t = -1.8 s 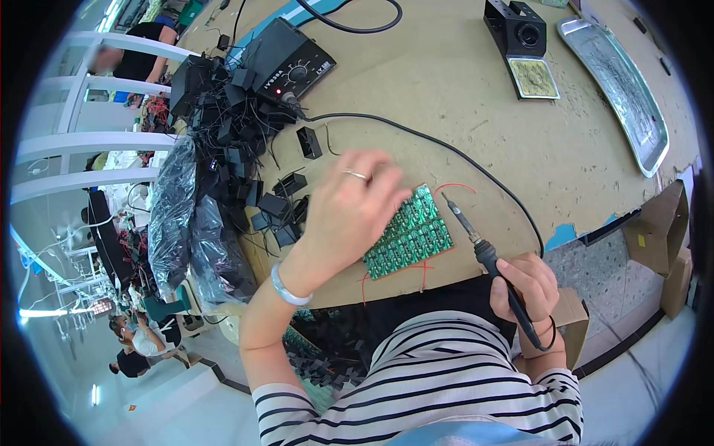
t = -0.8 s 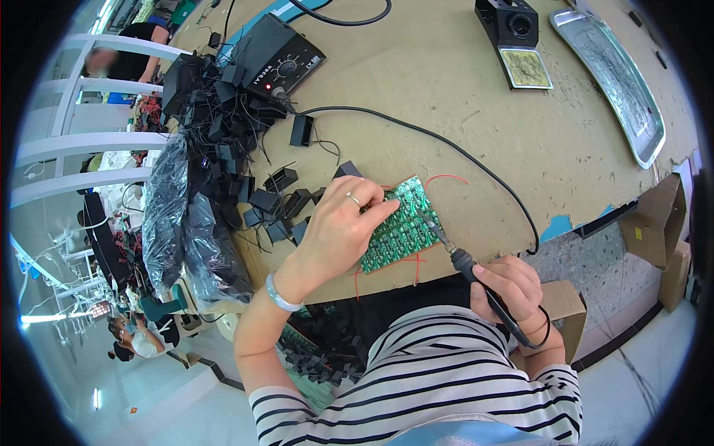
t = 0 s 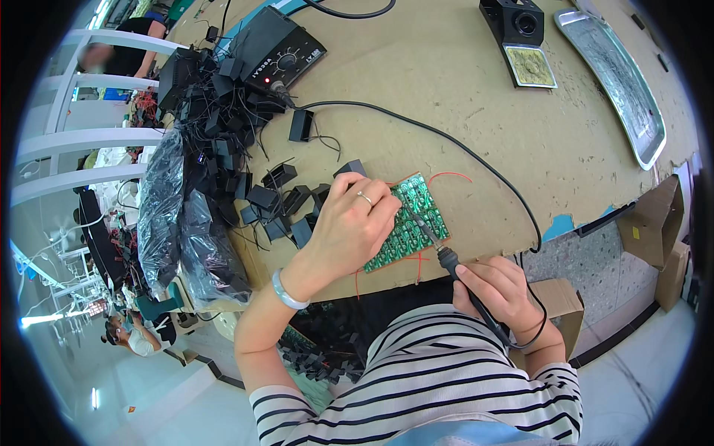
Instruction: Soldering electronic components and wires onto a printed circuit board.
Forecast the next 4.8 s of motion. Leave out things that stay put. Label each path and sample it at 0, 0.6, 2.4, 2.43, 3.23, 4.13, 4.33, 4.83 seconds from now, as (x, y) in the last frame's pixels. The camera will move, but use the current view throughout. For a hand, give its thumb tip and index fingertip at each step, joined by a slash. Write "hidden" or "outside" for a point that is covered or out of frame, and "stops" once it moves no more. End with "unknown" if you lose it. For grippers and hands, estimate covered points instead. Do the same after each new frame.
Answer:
soldering iron: (451, 262) (444, 264) (508, 242) (507, 241) (472, 239) (447, 241) (450, 239) (495, 246)
small black box with wires: (301, 125) (301, 125) (294, 123) (292, 122) (330, 168) (331, 168) (331, 168) (333, 163)
left hand: (391, 212)/(394, 205) (390, 216)/(395, 205) (325, 150)/(326, 140) (324, 148)/(324, 138) (399, 190)/(391, 184) stops
right hand: (461, 278)/(459, 268) (453, 284)/(452, 276) (515, 264)/(525, 250) (514, 264)/(524, 250) (480, 259)/(489, 246) (459, 262)/(453, 256) (460, 262)/(457, 254) (498, 266)/(507, 253)

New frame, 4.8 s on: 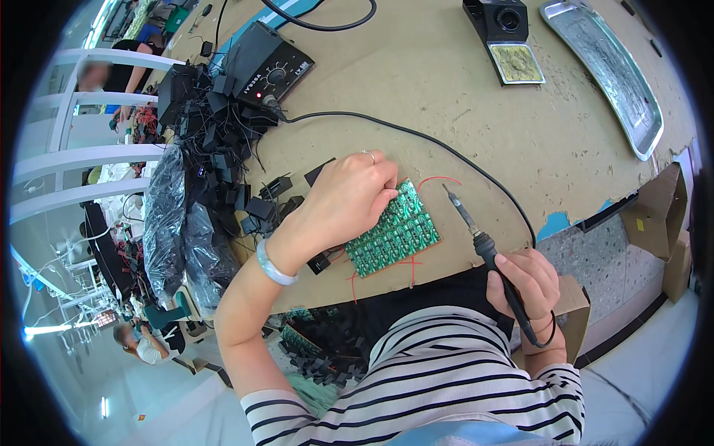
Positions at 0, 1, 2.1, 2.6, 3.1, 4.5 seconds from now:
soldering iron: (486, 248) (480, 256) (453, 258) (447, 263) (486, 254) (488, 255)
small black box with wires: (320, 174) (340, 173) (347, 169) (346, 168) (346, 168) (352, 156)
small black box with wires: (290, 209) (290, 209) (290, 209) (290, 209) (290, 209) (269, 168)
left hand: (388, 193)/(384, 190) (341, 196)/(339, 189) (387, 219)/(396, 210) (386, 221)/(398, 209) (385, 221)/(398, 209) (220, 187)/(226, 182)
right hand: (491, 267)/(498, 254) (486, 277)/(493, 264) (463, 277)/(465, 264) (456, 282)/(456, 276) (492, 274)/(497, 263) (494, 280)/(499, 267)

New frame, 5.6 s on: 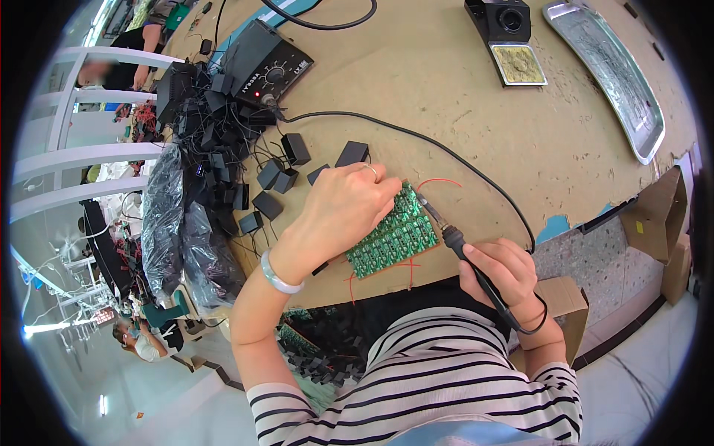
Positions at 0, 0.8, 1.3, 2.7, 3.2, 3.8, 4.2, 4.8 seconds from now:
soldering iron: (455, 240) (455, 240) (479, 245) (484, 257) (480, 256) (474, 254) (471, 251) (458, 249)
left hand: (386, 198)/(385, 193) (388, 203)/(387, 195) (386, 203)/(384, 197) (333, 205)/(330, 194) (320, 174)/(330, 158) (359, 198)/(366, 183) (367, 196)/(374, 188) (393, 205)/(398, 198)
right hand: (466, 258)/(467, 246) (466, 260)/(467, 247) (485, 267)/(492, 253) (489, 278)/(499, 265) (486, 276)/(493, 262) (480, 273)/(486, 260) (478, 272)/(484, 259) (469, 267)/(471, 255)

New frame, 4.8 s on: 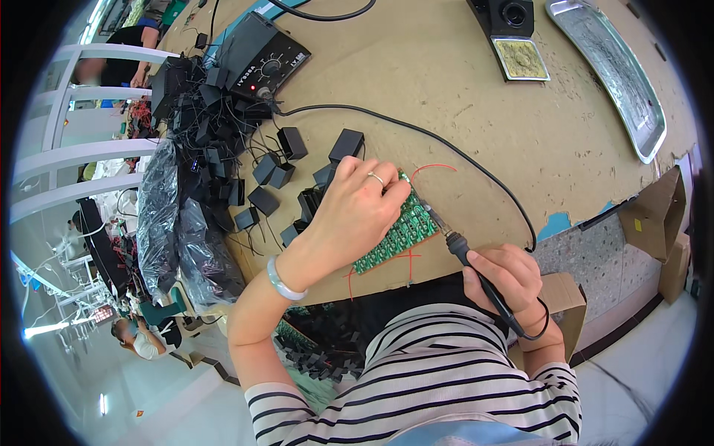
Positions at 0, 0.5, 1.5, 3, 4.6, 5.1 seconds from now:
soldering iron: (459, 246) (486, 249) (488, 251) (412, 280) (434, 290) (434, 290)
left hand: (392, 201)/(397, 193) (390, 204)/(395, 197) (257, 144)/(244, 144) (347, 255)/(346, 251) (348, 257)/(345, 253) (360, 304)/(366, 291)
right hand: (469, 264)/(471, 252) (488, 273)/(494, 260) (497, 272)/(503, 261) (428, 292)/(422, 283) (446, 306)/(444, 297) (447, 309)/(444, 299)

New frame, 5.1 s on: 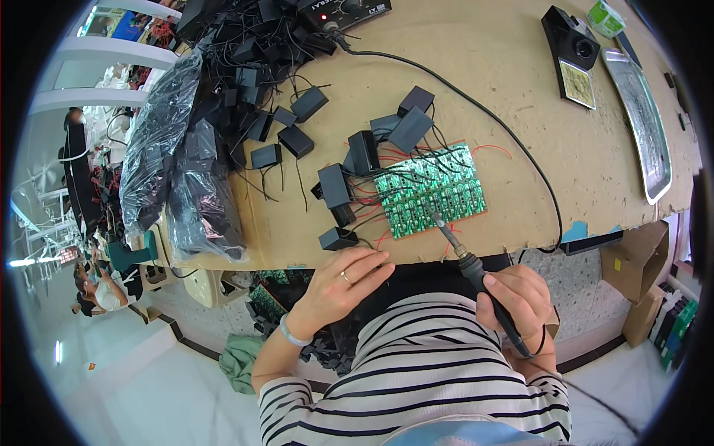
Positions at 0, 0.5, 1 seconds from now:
soldering iron: (472, 269) (458, 277) (445, 279)
left hand: (376, 276)/(390, 262) (380, 238)/(387, 230) (388, 237)/(390, 231)
right hand: (478, 291)/(486, 278) (467, 296)/(470, 284) (454, 296)/(456, 290)

